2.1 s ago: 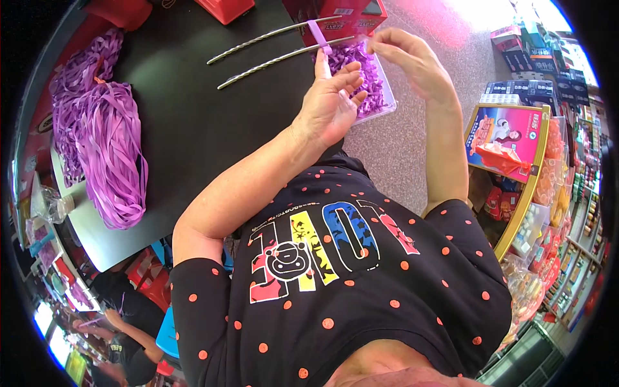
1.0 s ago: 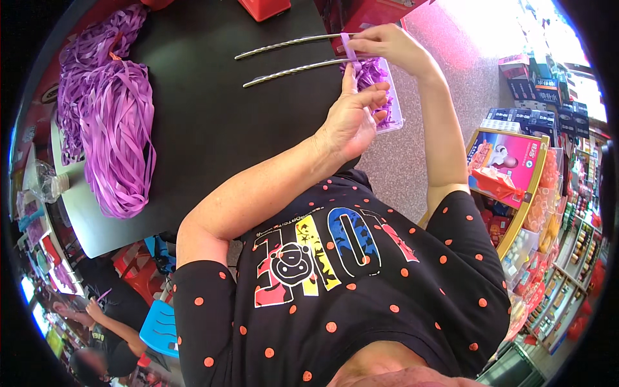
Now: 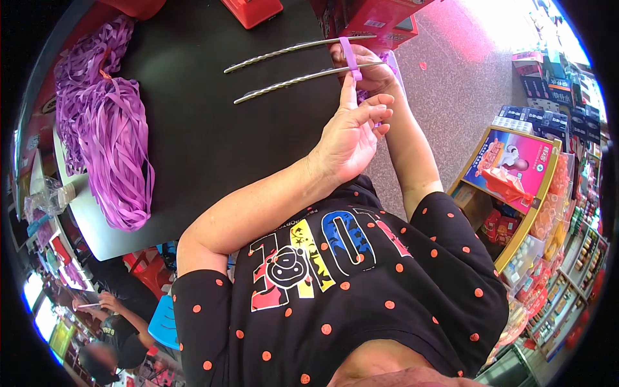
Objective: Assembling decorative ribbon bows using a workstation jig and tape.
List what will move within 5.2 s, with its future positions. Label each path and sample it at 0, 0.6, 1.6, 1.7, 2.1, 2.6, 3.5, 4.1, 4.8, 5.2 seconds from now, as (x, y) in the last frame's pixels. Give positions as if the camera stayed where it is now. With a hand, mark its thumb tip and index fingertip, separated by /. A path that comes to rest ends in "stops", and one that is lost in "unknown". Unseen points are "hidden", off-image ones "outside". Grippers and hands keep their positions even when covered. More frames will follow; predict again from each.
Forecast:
purple ribbon strip: (350, 58) (349, 56) (350, 57) (351, 58) (349, 56) (351, 56) (381, 44) hidden hidden hidden
purple ribbon strip: hidden hidden hidden hidden hidden hidden hidden hidden (177, 243) (395, 132)
left hand: (381, 105)/(359, 71) (381, 105)/(362, 67) (379, 104)/(360, 72) (380, 104)/(361, 72) (381, 105)/(359, 68) (386, 103)/(360, 69) (242, 137)/(245, 108) (101, 104)/(96, 97) (176, 273)/(173, 265) (380, 141)/(380, 126)
right hand: (353, 54)/(332, 52) (374, 46)/(361, 53) (349, 53)/(333, 54) (346, 54)/(330, 57) (377, 45)/(381, 45) (369, 53)/(349, 49) (378, 37)/(374, 30) (383, 128)/(384, 120) (438, 111)/(431, 100) (387, 145)/(371, 127)

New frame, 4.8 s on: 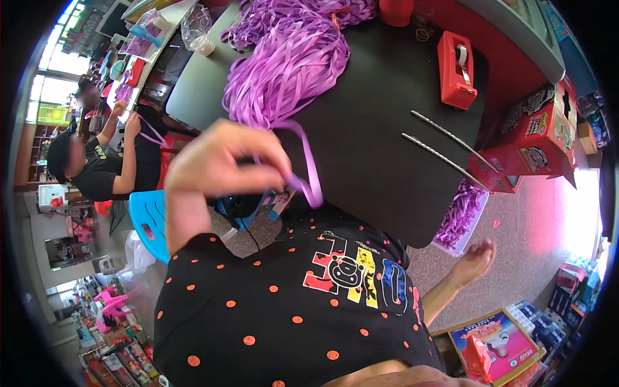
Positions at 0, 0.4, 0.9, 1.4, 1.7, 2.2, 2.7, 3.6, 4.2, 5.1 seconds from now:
purple ribbon strip: (308, 164) (478, 226) (517, 209) (475, 161) (474, 161) (466, 162) (453, 162) (446, 177) (445, 207) (482, 173)
left hand: (277, 180)/(282, 173) (475, 220)/(479, 214) (521, 201)/(520, 198) (490, 146)/(496, 141) (481, 152)/(482, 146) (477, 155)/(477, 150) unknown
right hand: (489, 251)/(490, 241) (466, 233)/(462, 216) (516, 219)/(516, 216) (477, 169)/(472, 166) (472, 166)/(466, 163) (471, 162)/(470, 153) (456, 167)/(457, 162) (413, 206)/(416, 203) (398, 266)/(403, 263) (545, 294)/(567, 246)

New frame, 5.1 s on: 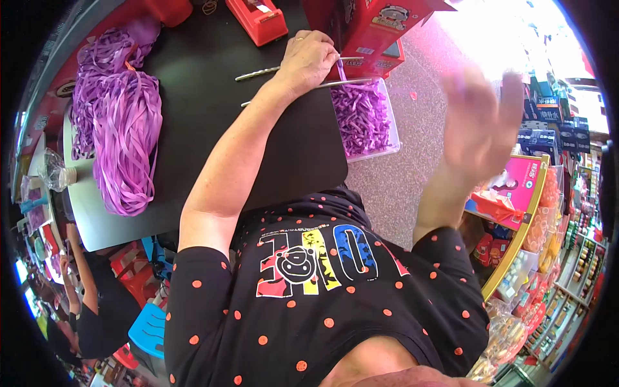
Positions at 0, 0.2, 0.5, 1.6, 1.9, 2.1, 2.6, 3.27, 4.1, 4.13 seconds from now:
purple ribbon strip: (342, 74) (344, 39) (333, 42) (350, 109) (356, 103) (350, 71) (342, 75) stops
left hand: (336, 55)/(331, 53) (332, 57)/(330, 54) (327, 65)/(330, 56) (326, 63)/(333, 56) (326, 63)/(333, 56) (328, 63)/(332, 57) (327, 65)/(326, 60) (357, 104)/(369, 112) (336, 79)/(351, 84) (335, 80)/(350, 84)
right hand: (504, 138)/(490, 72) outside outside (394, 149)/(374, 134) (428, 142)/(402, 107) (429, 43)/(396, 10) (357, 63)/(347, 51) (370, 83)/(360, 78) (383, 42)/(372, 37) (372, 32)/(362, 29)

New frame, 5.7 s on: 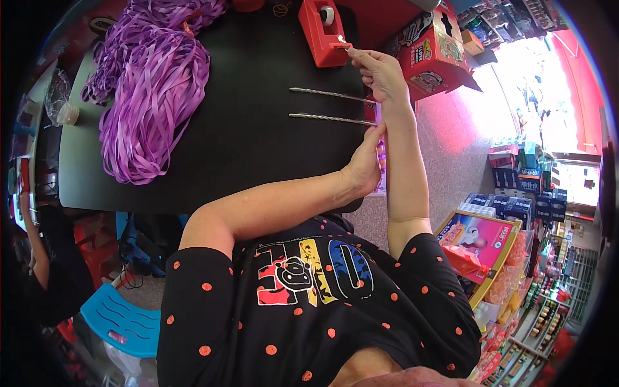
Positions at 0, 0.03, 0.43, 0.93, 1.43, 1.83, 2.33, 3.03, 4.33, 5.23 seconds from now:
left hand: (381, 122)/(389, 127) (381, 122)/(390, 127) (381, 123)/(395, 125) (391, 135)/(386, 128) (393, 146)/(378, 125) (390, 145)/(381, 126) (394, 146)/(377, 125) (394, 147)/(375, 126) (391, 151)/(380, 129) (390, 151)/(380, 129)
right hand: (352, 50)/(352, 55) (351, 50)/(351, 55) (348, 50)/(353, 52) (394, 126)/(390, 121) (395, 151)/(390, 144) (397, 153)/(395, 151) (387, 112)/(383, 115) (379, 114)/(381, 110) (389, 116)/(380, 117) (392, 113)/(383, 115)

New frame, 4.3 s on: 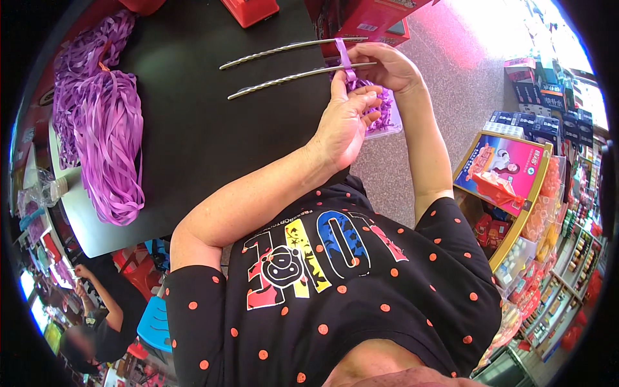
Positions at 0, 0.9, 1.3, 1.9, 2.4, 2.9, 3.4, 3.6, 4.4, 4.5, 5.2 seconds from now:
purple ribbon strip: (344, 59) (343, 58) (343, 58) (344, 59) (342, 61) (339, 52) (353, 48) (383, 52) hidden hidden hidden
purple ribbon strip: hidden hidden hidden hidden hidden hidden hidden hidden (80, 122) (148, 127) (411, 103)
left hand: (373, 93)/(356, 67) (372, 94)/(355, 67) (371, 94)/(354, 67) (372, 94)/(352, 68) (375, 94)/(351, 68) (372, 90)/(357, 68) (210, 116)/(222, 98) (109, 152)/(110, 140) (84, 124)/(80, 115) (141, 143)/(135, 127) (425, 65)/(421, 67)
right hand: (364, 48)/(352, 53) (368, 43)/(358, 48) (359, 49)/(353, 51) (340, 56)/(325, 57) (353, 51)/(350, 43) (371, 41)/(363, 24) (353, 42)/(345, 33) (378, 42)/(371, 34) (404, 121)/(402, 111) (415, 119)/(411, 102) (447, 83)/(445, 70)

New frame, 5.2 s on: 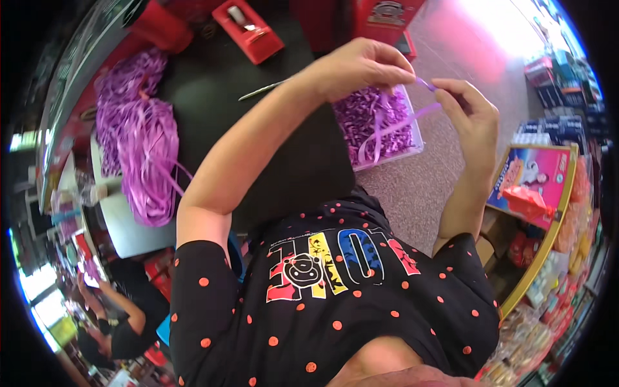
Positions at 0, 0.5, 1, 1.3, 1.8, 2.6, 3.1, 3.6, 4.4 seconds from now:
purple ribbon strip: (406, 118) (364, 70) (343, 90) (341, 83) (341, 86) (343, 96) (342, 101) (343, 97) (340, 108)
left hand: (412, 80)/(412, 82) (361, 61)/(355, 59) (337, 63)/(336, 56) (340, 68)/(336, 63) stops
right hand: (439, 93)/(436, 82) (374, 75)/(368, 76) (350, 76)/(344, 79) (347, 82)/(342, 82) (343, 80)/(343, 74) (346, 110)/(347, 105) (345, 130)/(345, 128) (343, 121)/(341, 123) (346, 143)/(345, 139)

